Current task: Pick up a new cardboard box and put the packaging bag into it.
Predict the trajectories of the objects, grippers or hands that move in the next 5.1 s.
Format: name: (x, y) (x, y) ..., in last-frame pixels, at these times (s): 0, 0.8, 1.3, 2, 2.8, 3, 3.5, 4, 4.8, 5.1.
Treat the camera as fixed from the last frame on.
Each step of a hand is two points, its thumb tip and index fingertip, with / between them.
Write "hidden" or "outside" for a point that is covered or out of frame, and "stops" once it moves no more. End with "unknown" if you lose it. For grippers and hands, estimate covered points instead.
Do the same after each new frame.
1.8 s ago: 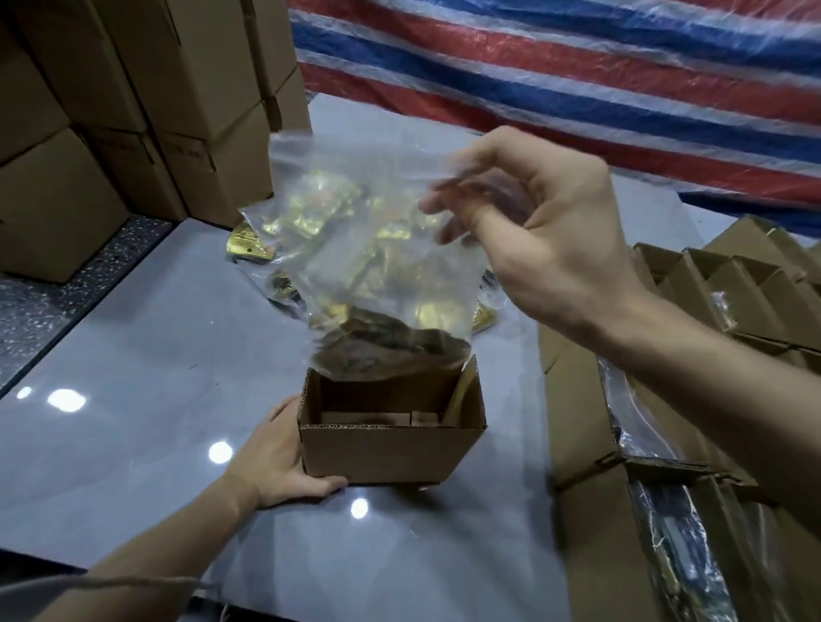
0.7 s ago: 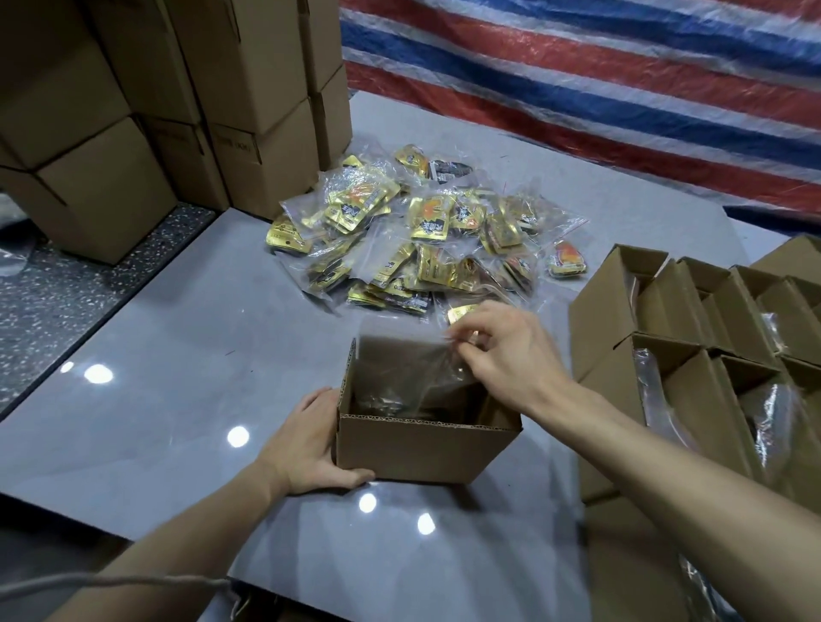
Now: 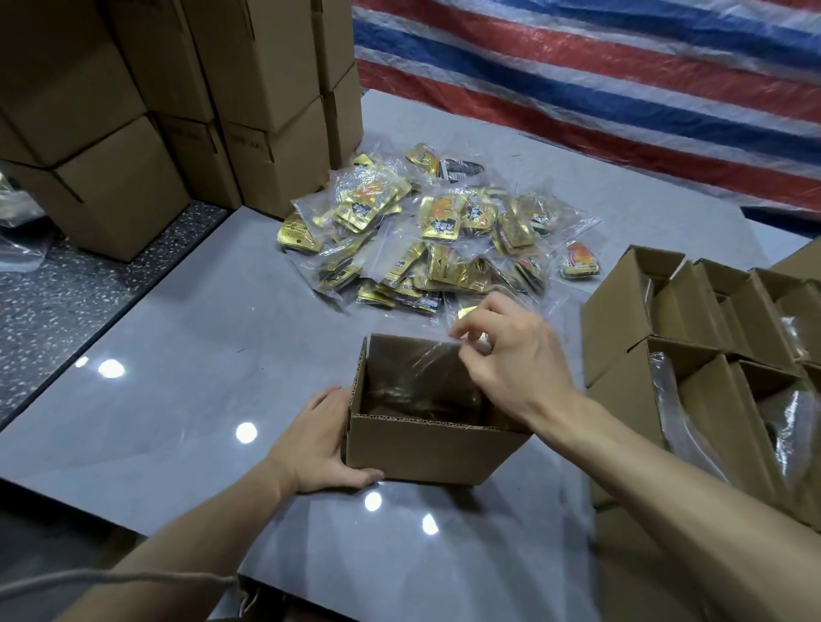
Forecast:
clear zip bag of gold packets: (421, 387) (403, 397) (383, 395) (423, 399) stops
red-zip bag of gold packets: (526, 269) (526, 269) (526, 269) (517, 271) (510, 273) (514, 268) (558, 229) (575, 265) (477, 314) (475, 313)
left hand: (380, 470)/(377, 412) (382, 469)/(379, 404) (382, 470)/(379, 409) (381, 473)/(381, 418) (384, 467)/(391, 392) (381, 471)/(388, 395) (379, 476)/(381, 419) (381, 472)/(382, 411) (382, 473)/(381, 406) (381, 472)/(379, 404)
right hand: (465, 341)/(454, 339) (428, 393)/(427, 403) (397, 390)/(400, 397) (511, 245)/(501, 266) (520, 286)/(513, 293) (538, 263)/(531, 276) (631, 189)/(615, 204) (637, 115)/(628, 136) (556, 198)/(549, 221) (553, 197)/(549, 212)

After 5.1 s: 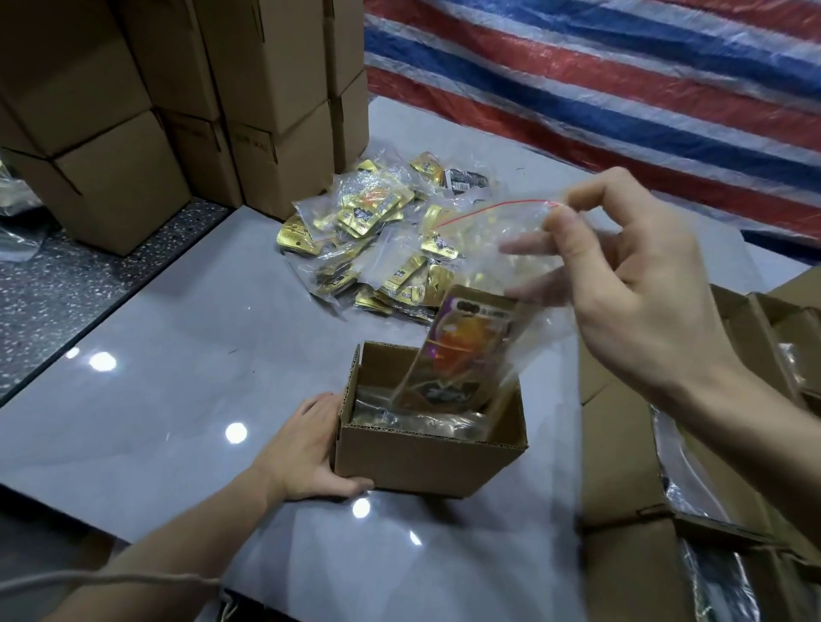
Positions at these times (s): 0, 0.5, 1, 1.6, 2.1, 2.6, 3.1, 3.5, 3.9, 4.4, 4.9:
small open cardboard box: (430, 431) (428, 432) (429, 434) (429, 436) (426, 435) (426, 435) (428, 430) (426, 433) (428, 437) (534, 380) outside
red-zip bag of gold packets: (472, 327) (435, 392) (414, 382) (421, 403) (418, 404) (396, 421) (397, 416) (407, 422) hidden hidden hidden
left hand: (370, 483)/(371, 412) (371, 477)/(368, 421) (368, 480)/(367, 420) (372, 480)/(363, 424) (371, 480)/(365, 420) (373, 485)/(363, 424) (374, 483)/(372, 421) (374, 486)/(369, 417) (375, 483)/(374, 417) (480, 333)/(454, 317) outside
right hand: (557, 213)/(553, 228) (465, 333)/(469, 349) (426, 385)/(425, 362) (455, 399)/(399, 378) (447, 399)/(414, 365) (410, 437)/(399, 430) (431, 432)/(383, 435) (448, 420)/(408, 418) (499, 404)/(486, 405) (661, 427)/(626, 412) outside

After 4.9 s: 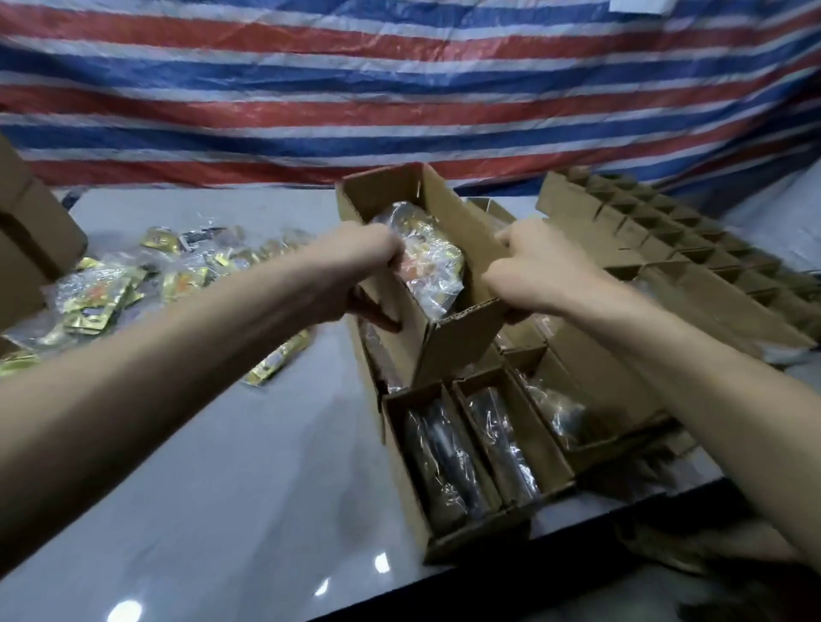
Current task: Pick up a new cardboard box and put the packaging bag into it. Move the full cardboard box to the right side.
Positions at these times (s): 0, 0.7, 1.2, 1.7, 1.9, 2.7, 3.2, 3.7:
small open cardboard box: (426, 272) (598, 340) (595, 351) (599, 350) (592, 350) hidden hidden hidden
left hand: (386, 271)/(392, 266) (556, 325)/(567, 333) (572, 333)/(570, 341) (592, 323)/(568, 331) (572, 310)/(554, 325) outside outside outside
right hand: (504, 283)/(490, 276) (623, 316)/(638, 282) (624, 335)/(632, 292) (636, 337)/(628, 287) (628, 321)/(621, 283) (139, 344)/(116, 344) (129, 280)/(109, 274) (165, 268)/(148, 263)

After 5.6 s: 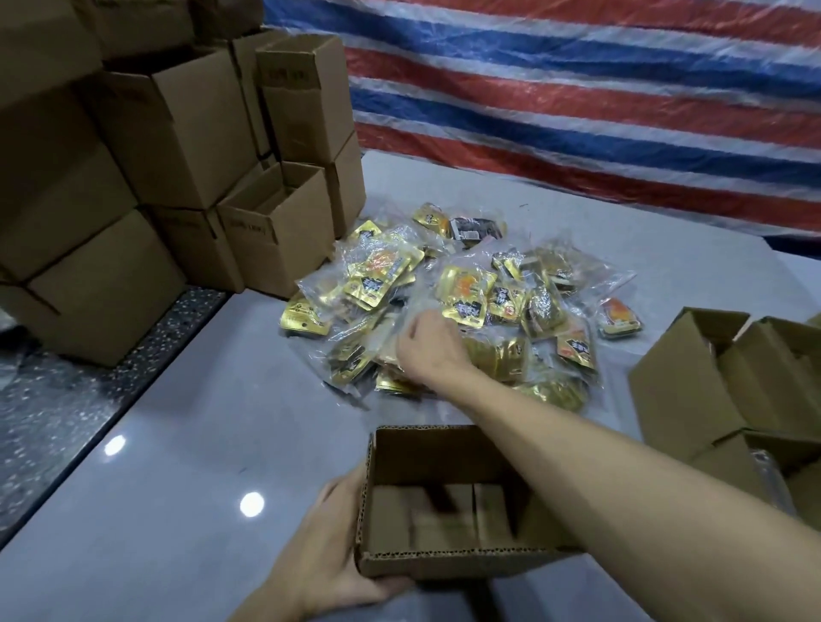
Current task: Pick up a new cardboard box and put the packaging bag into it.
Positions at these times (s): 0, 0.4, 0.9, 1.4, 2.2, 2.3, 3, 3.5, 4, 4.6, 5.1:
clear zip bag of gold packets: (404, 336) (468, 318) (515, 276) (543, 328) (469, 477) (469, 477) (469, 492) (463, 510) (428, 514) (462, 512) (462, 512)
clear bag of gold snack packets: (478, 296) (478, 296) (478, 296) (478, 296) (478, 296) (478, 296) (478, 296) (478, 296) (478, 296) (478, 296) (460, 328)
left hand: (420, 574)/(402, 467) (410, 573)/(394, 460) (407, 578)/(410, 490) (405, 575)/(401, 522) (412, 572)/(398, 500) (413, 573)/(399, 495) (412, 571)/(406, 491) (412, 574)/(406, 481) (412, 574)/(403, 494) (411, 577)/(406, 496) (416, 575)/(409, 484)
right hand: (412, 336)/(409, 347) (493, 248)/(481, 268) (561, 219)/(599, 231) (619, 224)/(683, 249) (535, 455)/(532, 447) (532, 436)/(504, 418) (505, 466)/(505, 481) (511, 475)/(485, 472) (425, 488)/(466, 525) (489, 323)/(476, 315) (468, 353)/(465, 360)

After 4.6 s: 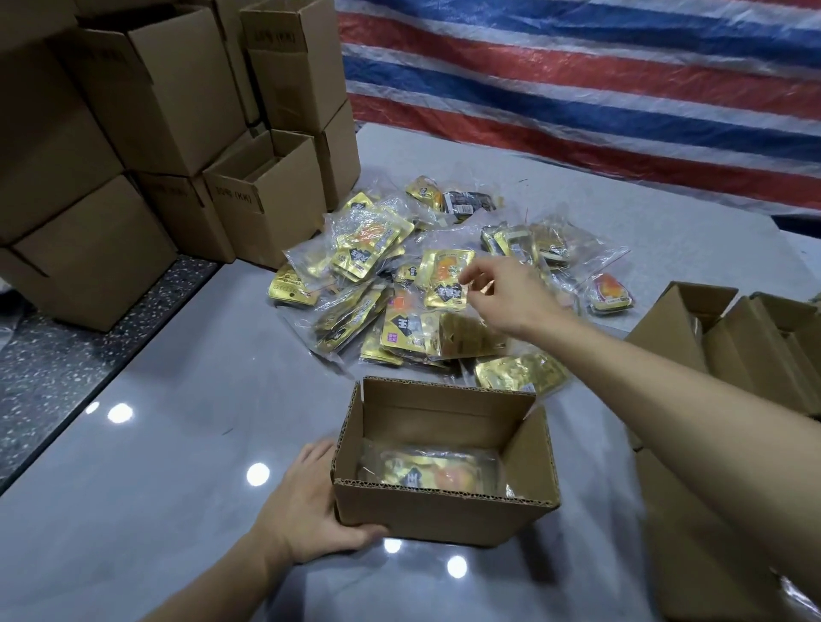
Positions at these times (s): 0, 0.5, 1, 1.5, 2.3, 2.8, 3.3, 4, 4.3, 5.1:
clear bag of gold snack packets: (452, 278) (445, 297) (421, 343) (413, 351) (442, 366) (427, 359) (458, 313) (461, 373) (469, 388) (404, 445)
right hand: (470, 292)/(458, 284) (451, 324)/(448, 330) (419, 362)/(419, 352) (411, 362)/(418, 335) (451, 381)/(440, 362) (444, 365)/(450, 368) (496, 297)/(474, 289) (477, 308)/(463, 315) (469, 318)/(455, 327) (409, 432)/(395, 425)

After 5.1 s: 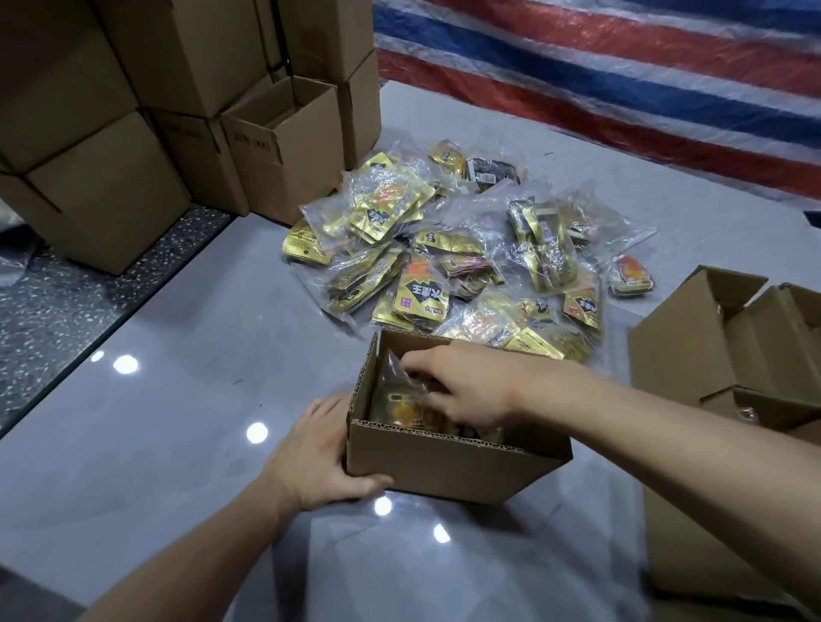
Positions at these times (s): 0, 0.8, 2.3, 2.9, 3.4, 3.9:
small open cardboard box: (452, 433) (449, 431) (655, 445) outside outside outside
clear bag of gold snack packets: (417, 404) (404, 393) (681, 440) stops
left hand: (390, 477)/(383, 422) (392, 473)/(384, 414) (616, 473)/(529, 369) outside outside outside
right hand: (420, 394)/(406, 386) (386, 379)/(394, 378) (816, 471)/(804, 488) unknown

